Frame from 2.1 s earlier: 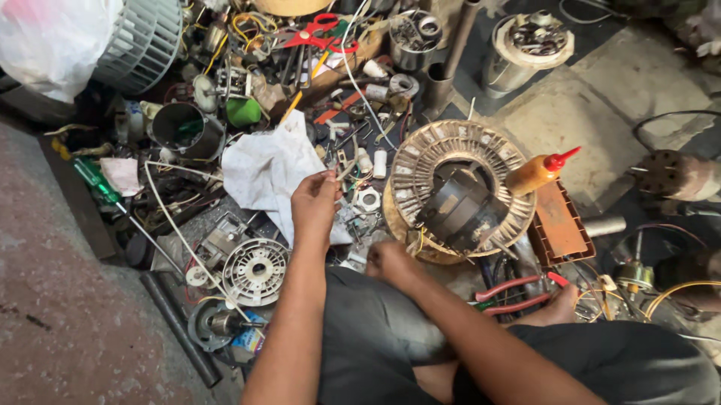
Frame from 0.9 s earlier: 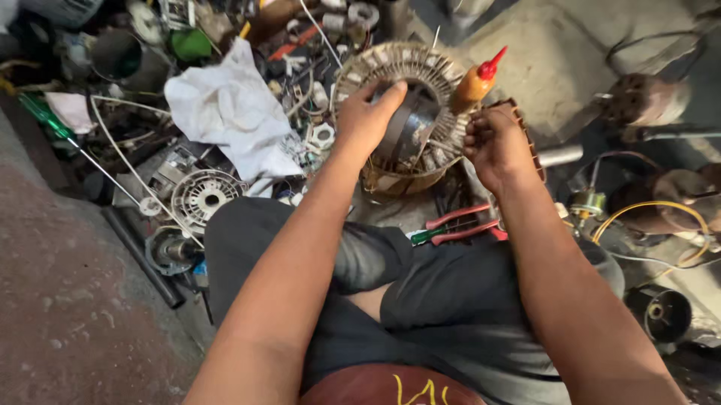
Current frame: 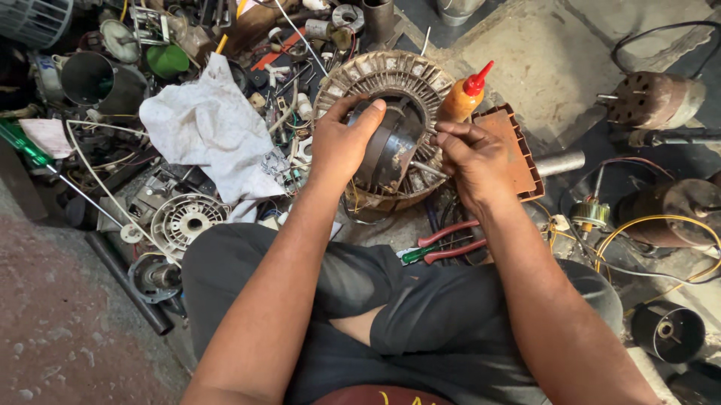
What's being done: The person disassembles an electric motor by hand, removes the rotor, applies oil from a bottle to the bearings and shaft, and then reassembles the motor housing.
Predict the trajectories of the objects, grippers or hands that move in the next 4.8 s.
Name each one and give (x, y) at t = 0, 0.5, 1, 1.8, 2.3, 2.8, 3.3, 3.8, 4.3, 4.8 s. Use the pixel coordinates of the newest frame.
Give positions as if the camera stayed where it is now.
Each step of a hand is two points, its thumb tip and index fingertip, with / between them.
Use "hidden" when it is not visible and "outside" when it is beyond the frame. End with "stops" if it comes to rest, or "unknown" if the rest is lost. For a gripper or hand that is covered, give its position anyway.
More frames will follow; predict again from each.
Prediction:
right hand: (442, 137)/(441, 128) (441, 136)/(442, 133) (438, 141)/(442, 133) (458, 135)/(452, 138) (446, 127)/(446, 126) (451, 124)/(446, 144) (452, 121)/(448, 148) (452, 118)/(446, 138) (460, 119)/(453, 153) (455, 127)/(444, 156)

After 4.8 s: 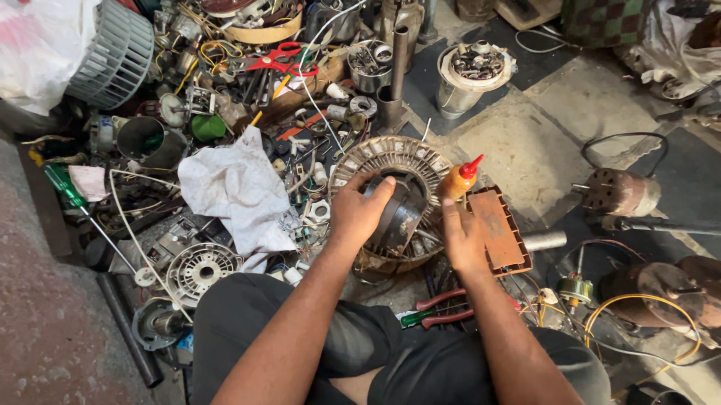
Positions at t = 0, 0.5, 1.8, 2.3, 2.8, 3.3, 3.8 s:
right hand: (446, 201)/(436, 225) (436, 202)/(431, 225) (452, 195)/(432, 227) (453, 194)/(436, 208) (445, 194)/(430, 227) (447, 194)/(437, 215) (467, 250)/(464, 237)

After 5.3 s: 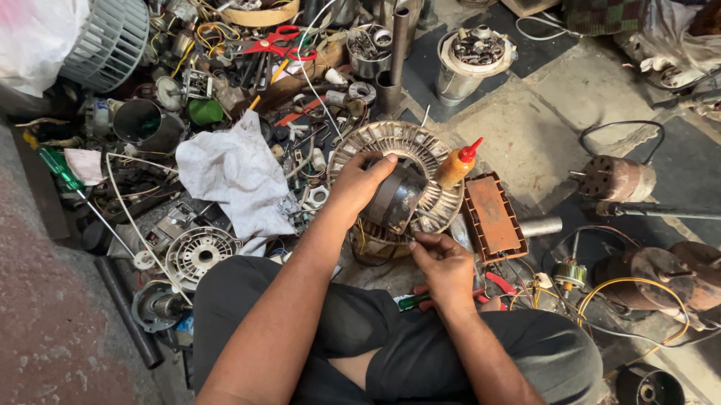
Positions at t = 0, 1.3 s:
right hand: (413, 244)/(415, 236) (438, 223)/(416, 245)

